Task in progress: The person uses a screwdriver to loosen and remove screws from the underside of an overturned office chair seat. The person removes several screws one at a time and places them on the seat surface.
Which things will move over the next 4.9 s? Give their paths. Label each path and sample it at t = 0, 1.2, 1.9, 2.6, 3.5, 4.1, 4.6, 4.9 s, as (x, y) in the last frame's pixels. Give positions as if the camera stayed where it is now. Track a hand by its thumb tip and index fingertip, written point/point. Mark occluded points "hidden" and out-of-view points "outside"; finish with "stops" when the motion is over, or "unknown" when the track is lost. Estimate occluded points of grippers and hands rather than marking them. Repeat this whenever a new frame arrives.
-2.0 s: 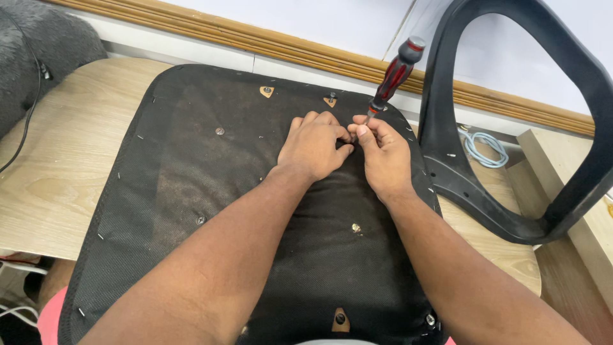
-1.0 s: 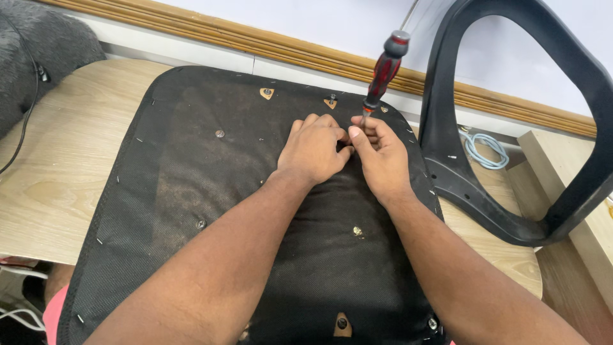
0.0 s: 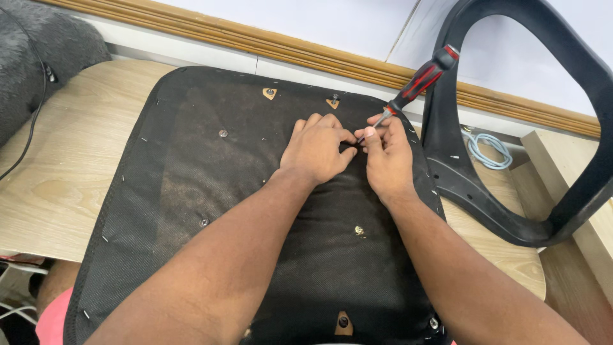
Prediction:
red and black screwdriver: (404, 98) (351, 125) stops
left hand: (354, 154)/(353, 143) (343, 149)/(345, 147) (346, 149)/(340, 150) (343, 149)/(339, 152) (342, 142)/(339, 146) (340, 147)/(339, 147) stops
right hand: (369, 129)/(369, 122) (367, 155)/(360, 143) (354, 159)/(354, 142) (348, 154)/(361, 145) (350, 151)/(350, 141) (348, 154)/(354, 148) (350, 155)/(354, 147) (355, 152)/(357, 142)

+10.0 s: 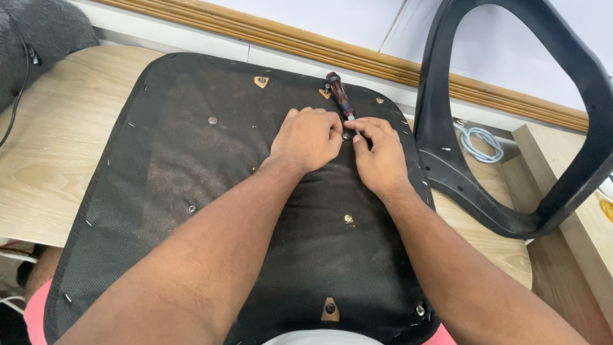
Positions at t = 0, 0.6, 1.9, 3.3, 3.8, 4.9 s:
left hand: (334, 134)/(334, 138) (333, 131)/(334, 117) stops
right hand: (354, 138)/(347, 126) (346, 143)/(342, 132) (351, 143)/(353, 129) (345, 144)/(344, 129) (342, 145)/(341, 138) (343, 146)/(343, 153)

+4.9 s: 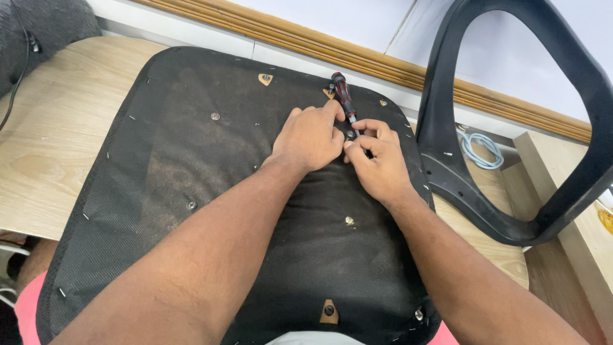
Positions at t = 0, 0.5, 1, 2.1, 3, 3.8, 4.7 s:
left hand: (335, 134)/(336, 119) (335, 131)/(337, 119) (335, 133)/(336, 119) (338, 133)/(337, 120) (333, 132)/(337, 121) (345, 141)/(348, 131) (351, 144)/(346, 141)
right hand: (346, 148)/(346, 155) (350, 144)/(352, 127) (348, 151)/(353, 120) (346, 140)/(358, 132) (354, 151)/(353, 120) (353, 146)/(355, 128) (374, 144)/(369, 128)

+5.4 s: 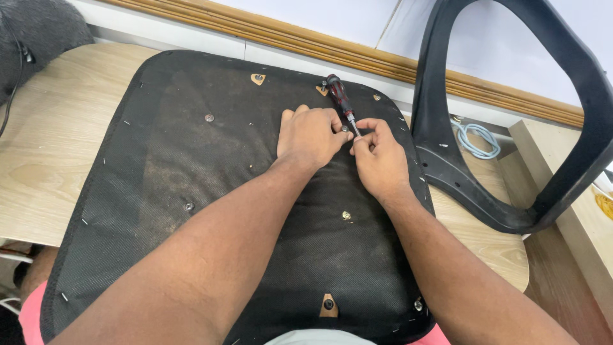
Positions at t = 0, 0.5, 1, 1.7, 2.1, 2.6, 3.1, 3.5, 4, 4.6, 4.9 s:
left hand: (348, 139)/(337, 140) (350, 128)/(343, 132) (349, 129)/(347, 128) (341, 126)/(338, 121) (340, 128)/(337, 122) (339, 130)/(337, 118) (336, 128)/(337, 115) stops
right hand: (359, 138)/(361, 127) (356, 140)/(357, 127) (359, 137)/(356, 126) (345, 135)/(351, 127) (346, 132)/(350, 124) (346, 132)/(350, 124) (348, 133)/(344, 120) (359, 131)/(357, 115) (346, 133)/(347, 122) (354, 129)/(350, 118) (353, 130)/(346, 117)

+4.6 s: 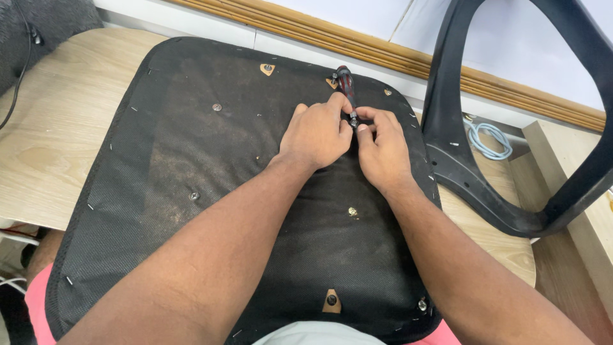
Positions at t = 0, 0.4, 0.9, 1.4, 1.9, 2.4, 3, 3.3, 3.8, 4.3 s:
left hand: (344, 124)/(345, 112) (344, 123)/(345, 109) (344, 124)/(345, 109) (345, 125)/(344, 112) (343, 125)/(345, 114) (347, 123)/(344, 123) stops

